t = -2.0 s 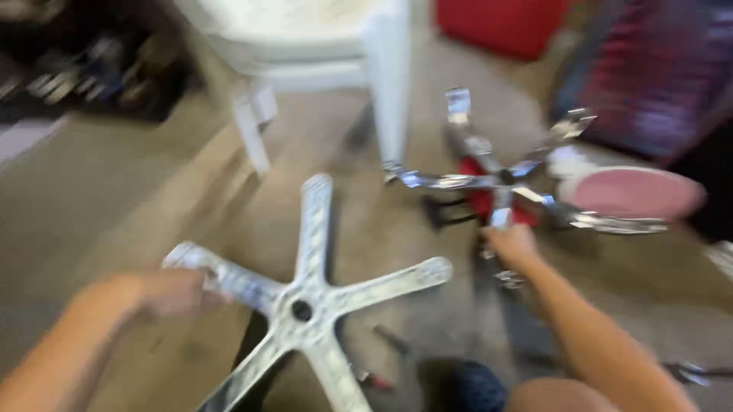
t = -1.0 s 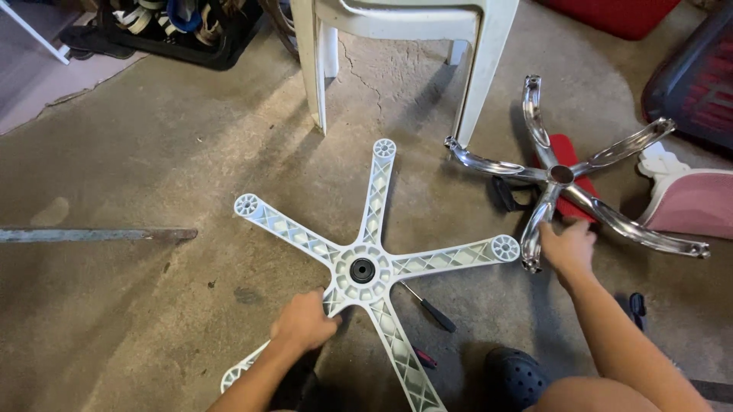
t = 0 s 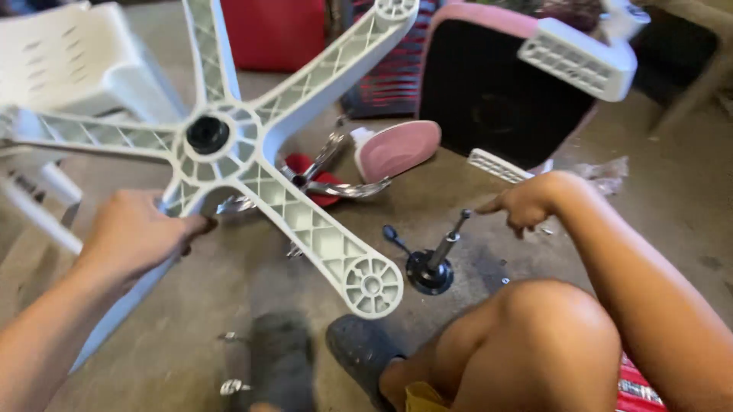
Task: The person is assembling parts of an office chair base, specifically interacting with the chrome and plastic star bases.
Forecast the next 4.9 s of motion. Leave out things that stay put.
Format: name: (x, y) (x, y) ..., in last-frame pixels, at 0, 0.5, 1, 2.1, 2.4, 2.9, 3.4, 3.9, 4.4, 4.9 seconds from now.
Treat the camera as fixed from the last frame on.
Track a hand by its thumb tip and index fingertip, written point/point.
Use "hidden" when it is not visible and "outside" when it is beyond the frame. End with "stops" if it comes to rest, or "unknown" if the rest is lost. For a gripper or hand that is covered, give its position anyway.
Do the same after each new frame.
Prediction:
white plastic five-arm star base: (211, 137) (354, 96) (496, 119) (586, 124) (567, 139) (545, 171) (536, 169) (527, 181) (503, 195) (504, 194)
left hand: (206, 222)/(189, 228) (328, 166)/(311, 154) (429, 174)/(429, 150) (488, 157)/(497, 169) (470, 178)/(478, 179) (310, 95)/(357, 88) (318, 90)/(357, 91) (351, 111)/(380, 122) (387, 244)/(385, 228) (383, 238)/(386, 225)
right hand: (513, 229)/(472, 211) (544, 225)/(510, 210) (531, 177)/(553, 101) (595, 171)/(617, 158) (564, 189)/(609, 177) (562, 214)/(591, 196) (560, 215)/(583, 194) (539, 225)/(569, 202) (519, 241)/(541, 217) (517, 243)/(541, 218)

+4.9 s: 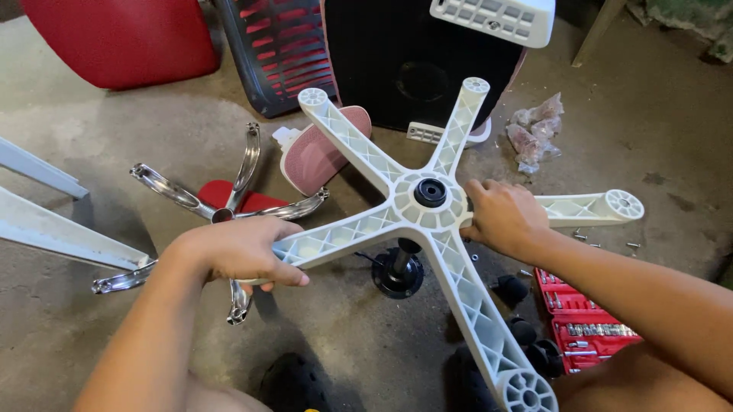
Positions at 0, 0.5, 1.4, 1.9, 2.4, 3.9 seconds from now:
white plastic five-arm star base: (429, 196) (426, 198) (424, 202) (421, 212) (415, 220) (418, 221)
left hand: (306, 288)/(309, 263) (304, 291)/(310, 263) (293, 276)/(287, 243) (287, 274)/(291, 240) (286, 275)/(288, 248) (323, 307)/(317, 265)
right hand: (459, 231)/(476, 198) (458, 233)/(474, 199) (457, 240)/(473, 205) (452, 248)/(469, 214) (441, 259)/(460, 224) (465, 252)/(474, 220)

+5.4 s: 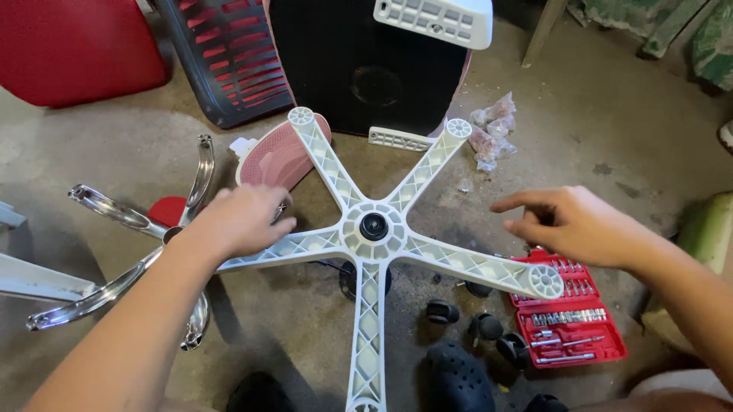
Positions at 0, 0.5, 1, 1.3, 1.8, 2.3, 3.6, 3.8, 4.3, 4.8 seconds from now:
left hand: (291, 225)/(282, 203) (283, 270)/(272, 242) (332, 323)/(327, 267) (323, 270)/(322, 249) (321, 292)/(312, 263) (317, 299)/(304, 291) (304, 296)/(292, 263) (312, 304)/(293, 268) (341, 305)/(321, 292) (332, 296)/(317, 284)
right hand: (504, 229)/(493, 210) (484, 216)/(480, 174) (489, 223)/(484, 191) (477, 237)/(470, 210) (471, 251)/(465, 224) (482, 269)/(469, 246) (444, 291)/(443, 276) (450, 298)/(444, 286) (397, 308)/(403, 302) (399, 305)/(402, 300)

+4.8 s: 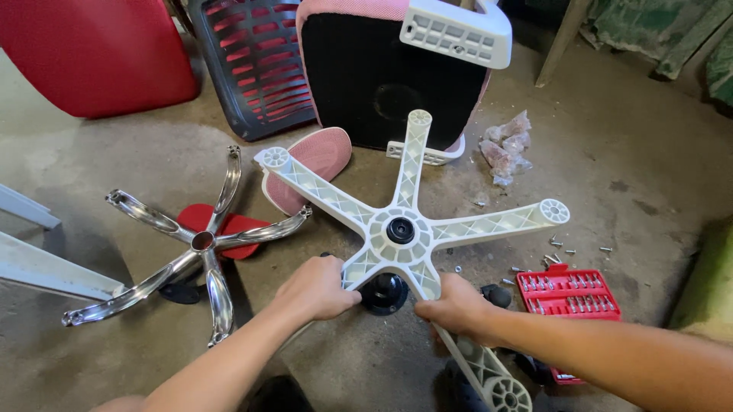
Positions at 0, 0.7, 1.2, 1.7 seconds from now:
white plastic five-arm star base: (400, 232) (402, 224) (406, 215) (421, 199)
left hand: (354, 298)/(338, 288) (353, 292)/(337, 280) (354, 286)/(337, 272) (355, 279)/(338, 247)
right hand: (418, 309)/(420, 304) (424, 304)/(426, 300) (428, 298)/(434, 297) (438, 286)/(446, 287)

